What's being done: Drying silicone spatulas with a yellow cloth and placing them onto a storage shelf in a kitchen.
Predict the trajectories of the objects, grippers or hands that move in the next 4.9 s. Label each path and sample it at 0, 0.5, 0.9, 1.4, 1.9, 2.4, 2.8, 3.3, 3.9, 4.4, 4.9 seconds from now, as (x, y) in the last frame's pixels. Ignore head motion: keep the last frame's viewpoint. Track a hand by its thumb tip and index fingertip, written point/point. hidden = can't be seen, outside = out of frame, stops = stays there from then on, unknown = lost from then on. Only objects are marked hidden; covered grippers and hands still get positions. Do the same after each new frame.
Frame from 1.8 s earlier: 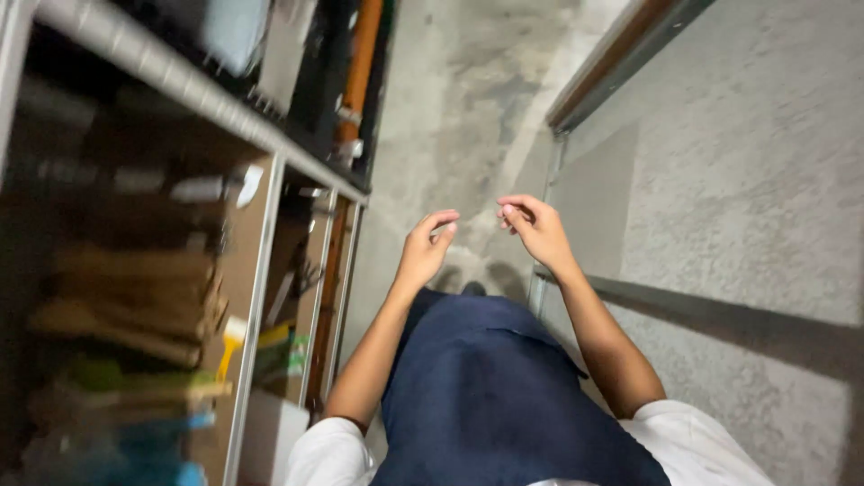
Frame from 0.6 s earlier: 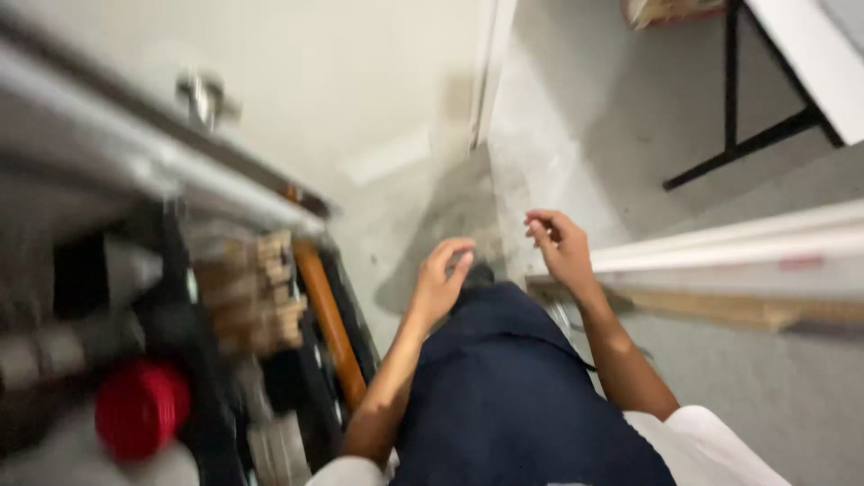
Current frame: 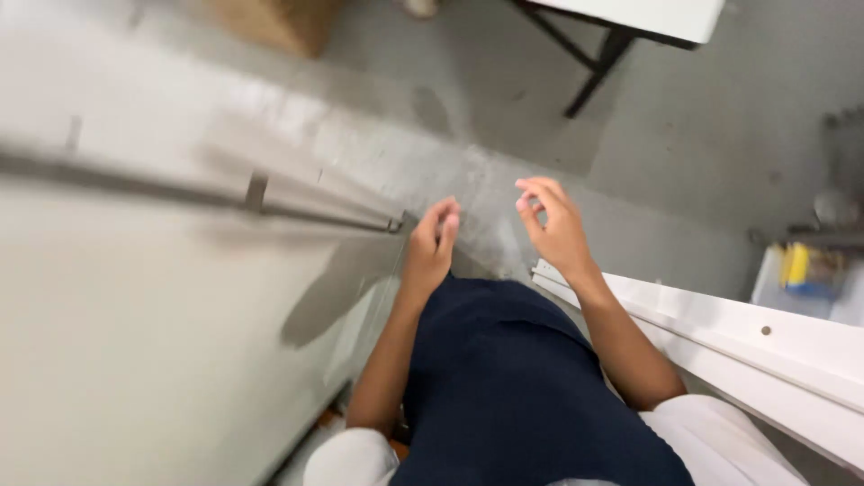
left hand: (455, 217)/(453, 201) (624, 63)/(646, 26) (819, 29)/outside outside outside outside outside outside outside outside outside
right hand: (518, 202)/(516, 184) (661, 79)/(694, 49) (843, 60)/outside outside outside outside outside outside outside outside outside

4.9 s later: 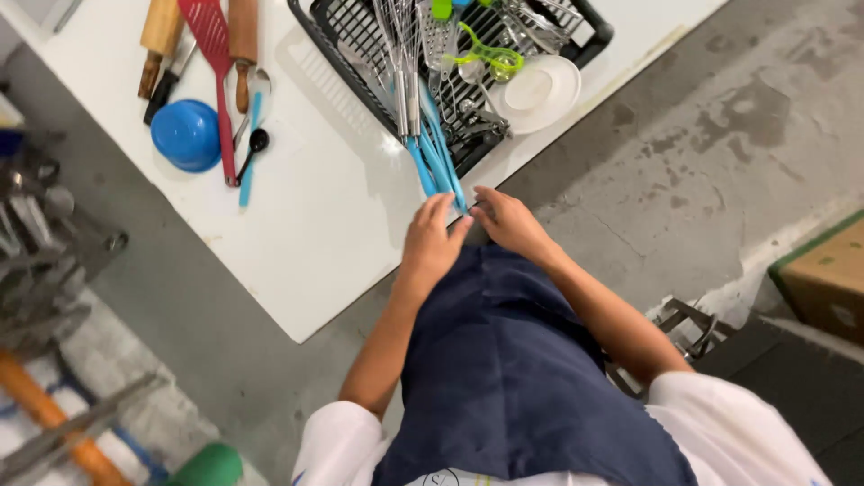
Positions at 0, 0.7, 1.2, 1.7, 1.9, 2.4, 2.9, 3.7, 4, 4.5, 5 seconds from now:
blue silicone spatula with white head: (440, 149) (467, 140) outside outside outside outside outside outside outside outside outside
left hand: (468, 219)/(449, 194) (487, 169)/(493, 166) (748, 39)/(757, 32) outside outside outside outside outside outside outside outside
right hand: (475, 211)/(477, 188) (513, 212)/(507, 205) (731, 121)/(730, 100) outside outside outside outside outside outside outside outside

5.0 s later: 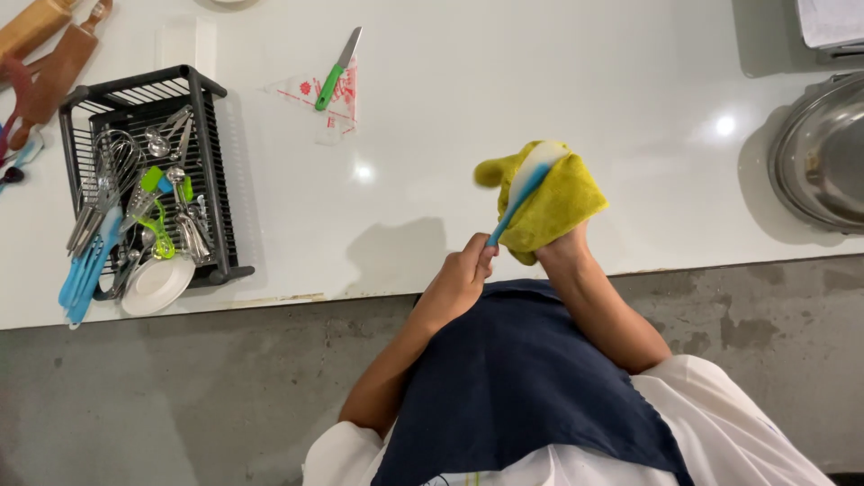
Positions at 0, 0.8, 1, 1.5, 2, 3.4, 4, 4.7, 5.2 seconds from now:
blue silicone spatula with white head: (504, 223) (486, 249) (487, 244) (490, 200) (500, 203) (462, 200) (412, 202) (452, 194) (417, 192)
yellow cloth: (551, 200) (547, 161) (522, 203) (528, 200) (507, 213) (495, 251) (498, 247) (471, 240) (514, 253)
left hand: (491, 250)/(493, 249) (482, 262)/(474, 258) (477, 265)/(468, 260) (488, 222)/(492, 237) (463, 194)/(431, 161) (421, 147)/(451, 146) (313, 140)/(344, 128) (425, 139)/(457, 137) (316, 124)/(353, 115)
right hand: (554, 166)/(533, 161) (511, 199)/(539, 200) (546, 158)/(564, 184) (552, 166)/(525, 161) (509, 194)/(494, 187) (493, 234)/(473, 229) (508, 259)/(506, 260) (474, 216)/(455, 204) (513, 264)/(504, 272)

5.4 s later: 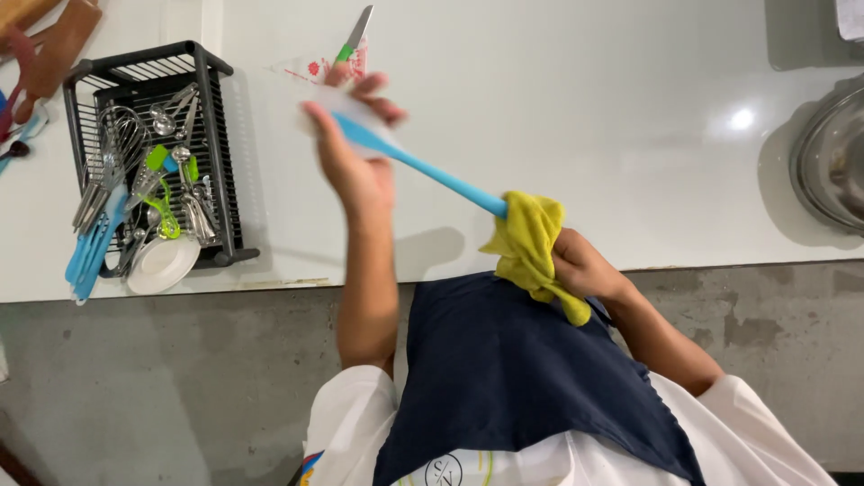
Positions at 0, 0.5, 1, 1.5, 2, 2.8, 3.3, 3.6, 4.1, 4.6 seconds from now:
blue silicone spatula with white head: (419, 165) (455, 190) (447, 166) (533, 201) (515, 213) (487, 208) (519, 205) (498, 204) (374, 152) (472, 191)
yellow cloth: (532, 250) (535, 234) (566, 237) (532, 162) (600, 128) (581, 154) (512, 207) (492, 225) (552, 249) (508, 227)
left hand: (296, 104)/(341, 73) (367, 117)/(418, 98) (437, 155)/(467, 165) (529, 218)/(530, 207) (498, 234)/(490, 246) (487, 217)/(485, 237) (517, 190)/(471, 169) (492, 164)/(496, 146) (326, 123)/(328, 119) (424, 151)/(425, 144)
right hand: (536, 257)/(524, 264) (537, 241)/(524, 233) (577, 212)/(569, 209) (587, 150)/(570, 149) (554, 183)/(551, 170) (610, 138)/(579, 125) (542, 168)/(511, 177) (511, 187)/(486, 194) (560, 246)/(545, 240) (487, 229)/(490, 199)

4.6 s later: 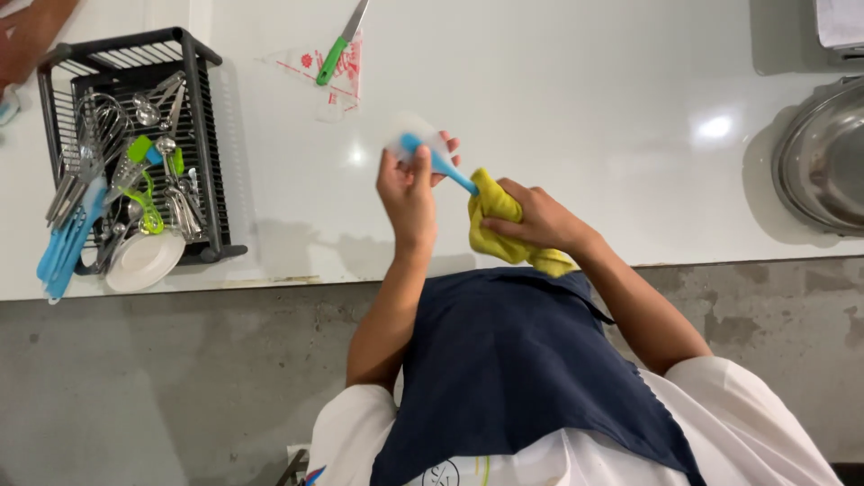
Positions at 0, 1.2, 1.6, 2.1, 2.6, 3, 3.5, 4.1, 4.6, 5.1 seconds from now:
blue silicone spatula with white head: (470, 186) (381, 210) (346, 262) (265, 351) (140, 441) (28, 454) outside outside outside outside
yellow cloth: (502, 224) (482, 145) (482, 145) (482, 145) (482, 145) hidden hidden hidden hidden hidden
left hand: (423, 145)/(424, 138) (347, 199)/(349, 179) (288, 283)/(306, 276) (223, 412)/(234, 397) outside outside outside outside outside outside
right hand: (484, 225)/(486, 195) (428, 237)/(432, 223) (406, 259)/(402, 244) (301, 317)/(293, 309) (163, 403)/(157, 394) (35, 413)/(33, 412) outside outside outside outside

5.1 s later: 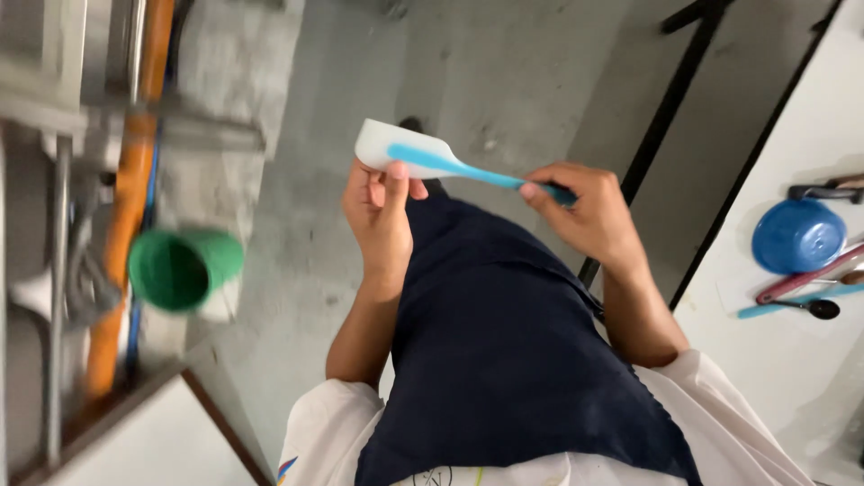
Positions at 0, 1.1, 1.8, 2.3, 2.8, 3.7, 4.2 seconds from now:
blue silicone spatula with white head: (468, 171) outside outside outside outside outside outside
left hand: (399, 161)/(402, 156) outside outside outside outside outside outside
right hand: (522, 189)/(527, 181) outside outside outside outside outside outside

